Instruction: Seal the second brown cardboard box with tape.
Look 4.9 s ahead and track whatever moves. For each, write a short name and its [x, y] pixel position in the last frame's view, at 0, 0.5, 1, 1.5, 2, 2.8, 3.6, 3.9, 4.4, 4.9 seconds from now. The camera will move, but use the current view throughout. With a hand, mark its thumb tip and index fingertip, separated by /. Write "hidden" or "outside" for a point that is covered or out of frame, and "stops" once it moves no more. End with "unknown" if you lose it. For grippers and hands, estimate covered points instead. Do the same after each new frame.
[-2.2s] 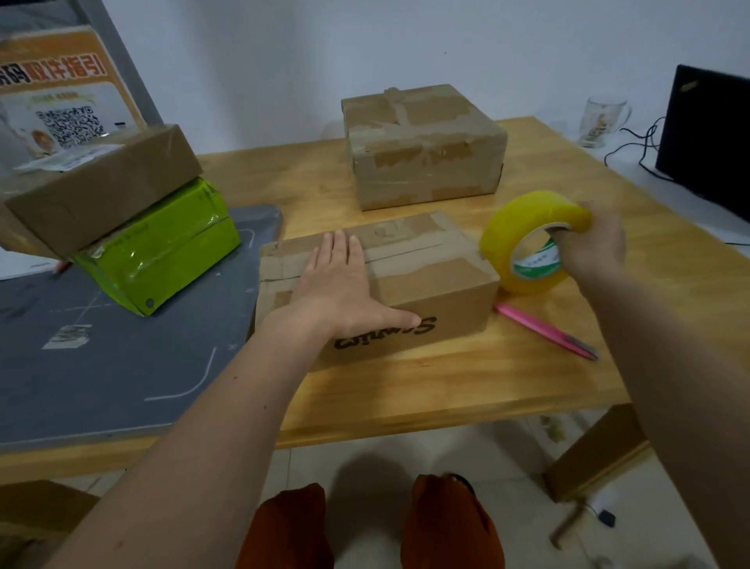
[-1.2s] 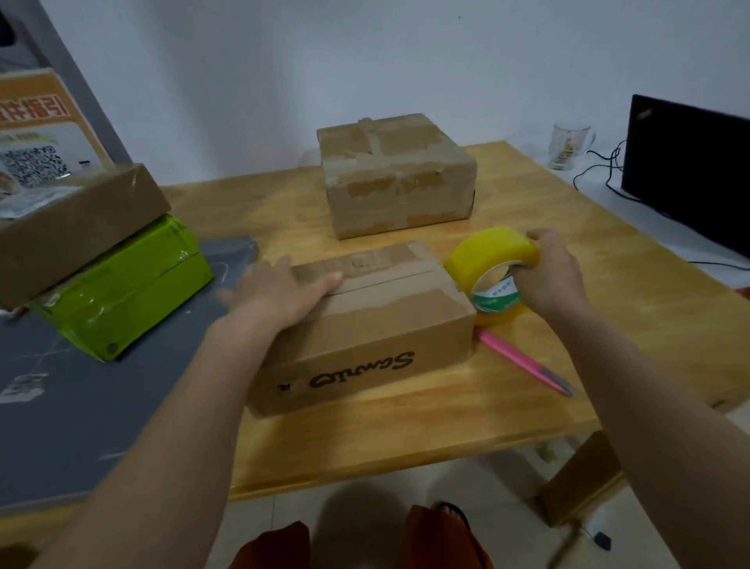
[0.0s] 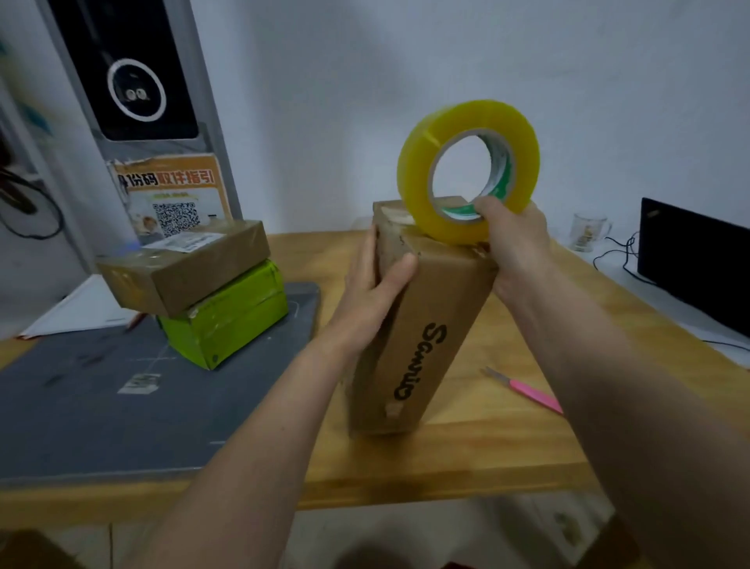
brown Sanrio cardboard box: [416, 323] [383, 339] [365, 346] [375, 343] [392, 360] [411, 383] [433, 370] [432, 359] [424, 359] [409, 356]
yellow roll of packing tape: [469, 171] [463, 173] [490, 188] [461, 271] [406, 260] [431, 296] [481, 283] [480, 284] [451, 292] [438, 286]
left hand: [420, 254]/[383, 222] [389, 262]/[355, 212] [373, 270]/[336, 223] [364, 251]/[332, 228] [313, 350]/[310, 315] [401, 392]/[344, 321] [402, 388]/[350, 324] [446, 394]/[392, 330] [479, 378]/[424, 324] [476, 372]/[409, 327]
right hand: [476, 196]/[488, 196] [482, 189]/[490, 183] [507, 199]/[504, 185] [461, 285]/[466, 270] [425, 256]/[437, 229] [445, 286]/[450, 284] [494, 275]/[498, 281] [493, 274]/[501, 280] [458, 291]/[475, 307] [441, 284]/[453, 290]

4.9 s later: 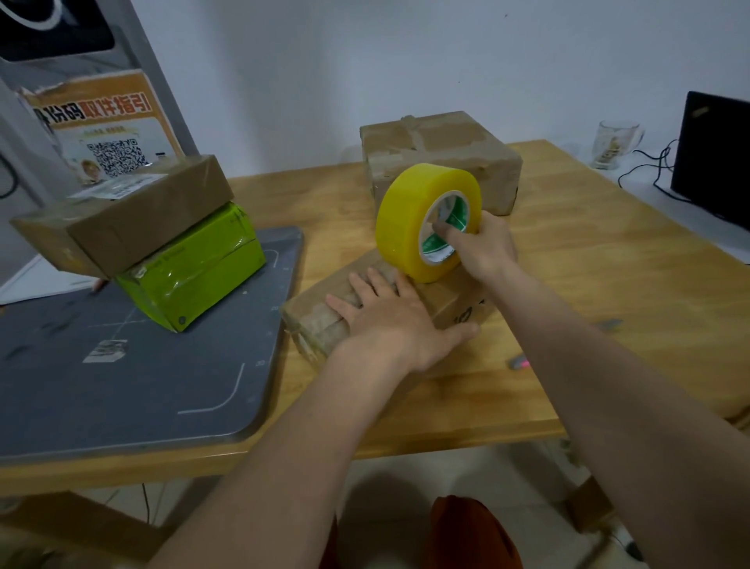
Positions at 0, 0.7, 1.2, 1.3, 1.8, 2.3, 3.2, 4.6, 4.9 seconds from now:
brown Sanrio cardboard box: [387, 311] [398, 340] [397, 352] [397, 352] [397, 352] [397, 352] [397, 352] [404, 336] [397, 335]
yellow roll of packing tape: [429, 222] [412, 227] [390, 216] [391, 217] [385, 217] [383, 214] [386, 209] [280, 240] [245, 255]
pink utility knife: [523, 363] [523, 363] [514, 342] [512, 338] [504, 319] [452, 319] [580, 320] [543, 348] [543, 348]
left hand: [473, 321]/[395, 272] [420, 291]/[393, 235] [415, 289]/[394, 247] [416, 290]/[396, 247] [410, 289]/[409, 247] [421, 279]/[409, 253] [429, 269]/[408, 253] [349, 263]/[325, 267] [346, 279]/[265, 244]
right hand: [432, 218]/[447, 225] [411, 229]/[411, 212] [514, 338]/[529, 331] [520, 342]/[506, 331] [509, 292]/[505, 316] [459, 304]/[444, 282] [490, 289]/[475, 282] [431, 281]/[458, 257] [455, 323]/[466, 300]

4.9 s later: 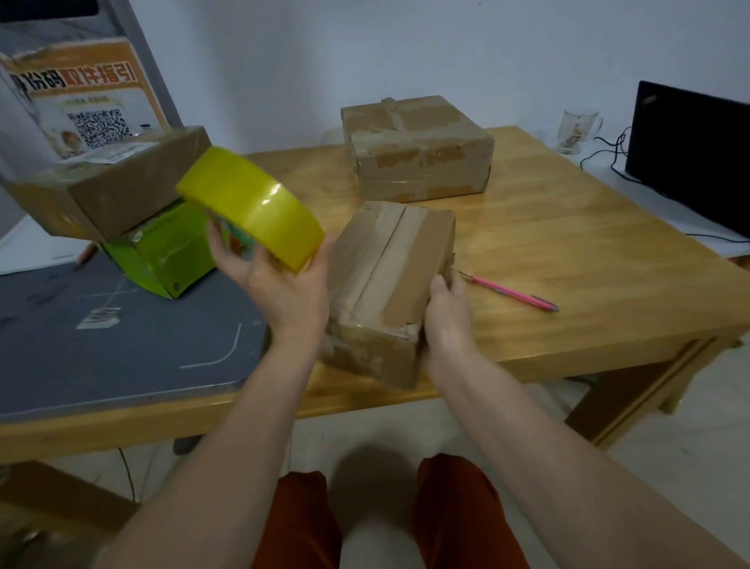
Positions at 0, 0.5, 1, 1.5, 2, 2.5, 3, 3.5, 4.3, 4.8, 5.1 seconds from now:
brown Sanrio cardboard box: [387, 287] [385, 272] [383, 269] [394, 236] [402, 290] [403, 288] [407, 287] [406, 283] [426, 291] [446, 287] [452, 288]
yellow roll of packing tape: [251, 209] [299, 183] [267, 205] [271, 231] [236, 258] [285, 119] [293, 159] [285, 162] [291, 161] [303, 163] [303, 166]
left hand: [341, 234]/[270, 198] [374, 217]/[336, 199] [333, 233]/[287, 218] [328, 230]/[313, 236] [300, 249]/[256, 256] [361, 124]/[335, 131] [348, 145]/[324, 155] [344, 146]/[317, 154] [355, 148]/[328, 156] [372, 153]/[348, 166] [368, 151]/[341, 160]
right hand: [438, 276]/[447, 260] [441, 305]/[454, 290] [453, 266]/[440, 245] [467, 125]/[467, 120] [382, 194]/[397, 207] [379, 203]/[395, 197] [390, 208]/[388, 183] [413, 203]/[408, 184] [400, 200]/[397, 186] [392, 182]/[389, 192] [397, 184]/[395, 181]

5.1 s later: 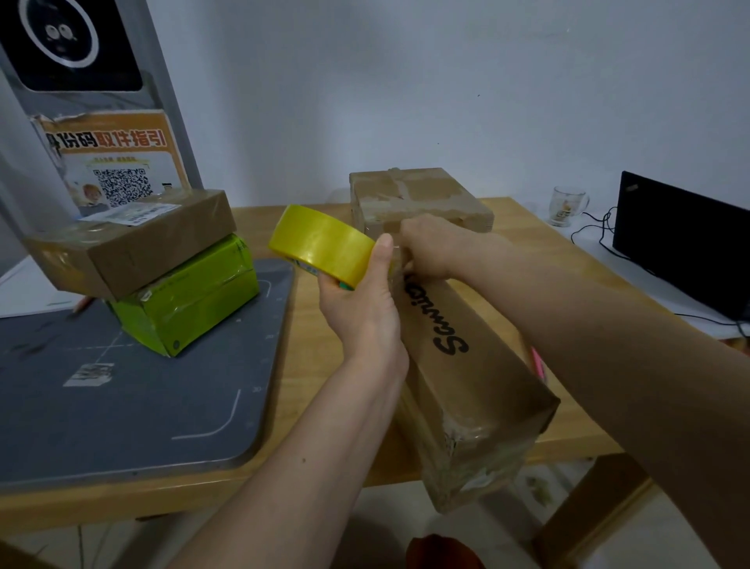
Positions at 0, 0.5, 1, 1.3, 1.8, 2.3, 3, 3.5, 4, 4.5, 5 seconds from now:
brown Sanrio cardboard box: [466, 375] [451, 376] [406, 383] [398, 386] [403, 381] [406, 380] [405, 382] [402, 391] [402, 391] [402, 391] [400, 380]
yellow roll of packing tape: [325, 246] [319, 241] [313, 231] [307, 236] [299, 233] [300, 233] [298, 236] [411, 216] [452, 200] [456, 197] [448, 224]
left hand: [388, 237]/[361, 242] [382, 234]/[359, 242] [367, 220]/[341, 227] [361, 225]/[333, 231] [355, 228]/[332, 233] [356, 230]/[333, 235] [355, 229]/[331, 235] [415, 297]/[417, 232] [391, 279]/[393, 273] [343, 260]/[340, 258] [352, 252]/[361, 263]
right hand: [408, 258]/[408, 259] [408, 260]/[398, 255] [411, 264]/[410, 265] [389, 283]/[384, 282] [368, 273]/[375, 272] [378, 272]/[384, 270] [378, 270]/[365, 273] [396, 230]/[399, 210] [441, 208]/[454, 187] [463, 183]/[477, 175] [463, 225]/[476, 202]

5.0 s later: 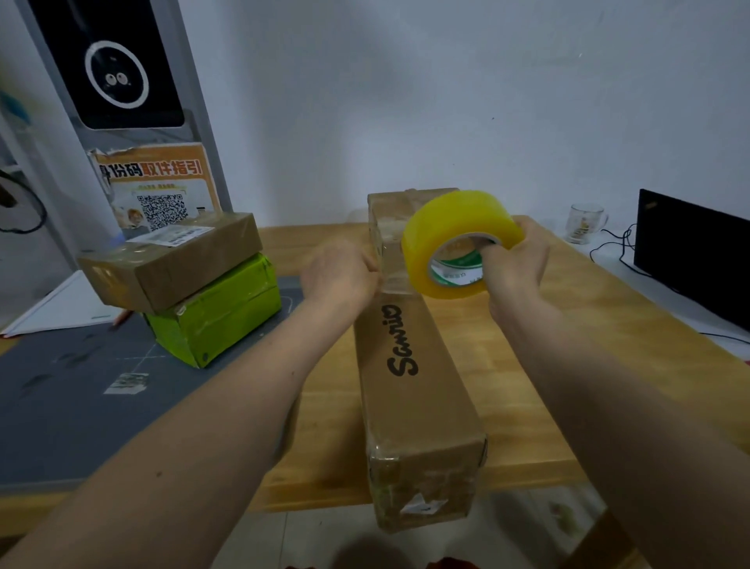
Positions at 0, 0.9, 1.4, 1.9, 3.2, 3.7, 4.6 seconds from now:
brown Sanrio cardboard box: [416, 393] [419, 398] [379, 401] [375, 404] [378, 384] [398, 416] [400, 417]
yellow roll of packing tape: [462, 244] [451, 246] [450, 251] [455, 258] [455, 278] [365, 290] [404, 284]
left hand: [371, 271]/[379, 281] [414, 291]/[403, 280] [431, 319]/[406, 278] [421, 326]/[406, 277] [415, 304]/[381, 269] [354, 343]/[361, 344] [385, 345]/[344, 324]
right hand: [476, 245]/[488, 223] [472, 253]/[480, 224] [468, 249]/[475, 229] [470, 254]/[486, 239] [446, 297]/[446, 294] [379, 298]/[399, 296] [425, 291]/[442, 287]

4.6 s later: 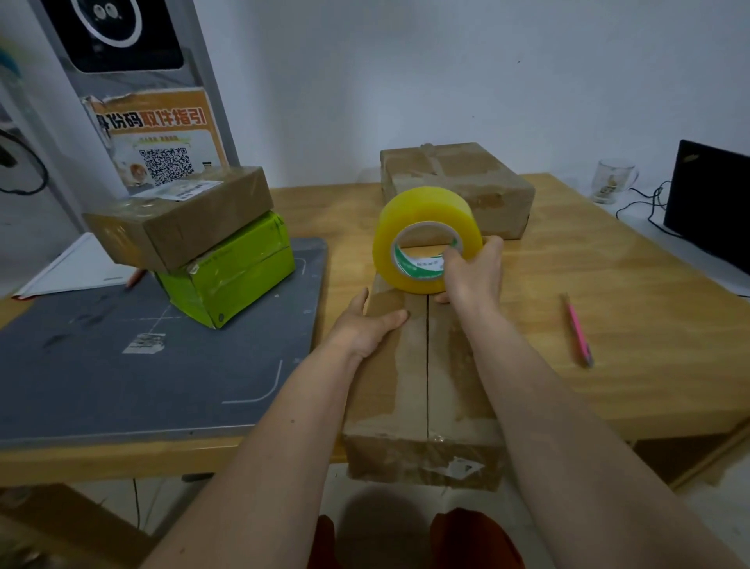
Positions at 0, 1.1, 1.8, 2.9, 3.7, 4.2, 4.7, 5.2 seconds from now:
brown Sanrio cardboard box: [422, 378] [430, 377] [430, 372] [441, 376] [431, 361] [481, 366] stops
yellow roll of packing tape: [427, 241] [445, 244] [522, 251] [544, 298] [524, 239] [432, 200] [493, 201] [530, 215]
left hand: [406, 305]/[362, 284] [474, 319]/[395, 267] [469, 317]/[409, 265] [518, 330]/[495, 279] [486, 278]/[431, 283] [476, 273]/[456, 271] [446, 271]/[434, 261] [441, 271]/[403, 241]
right hand: [450, 248]/[468, 244] [469, 252]/[473, 268] [496, 267]/[503, 272] [516, 312]/[514, 309] [491, 258]/[487, 267] [435, 216]/[454, 224] [489, 214]/[500, 228] [521, 229]/[534, 244]

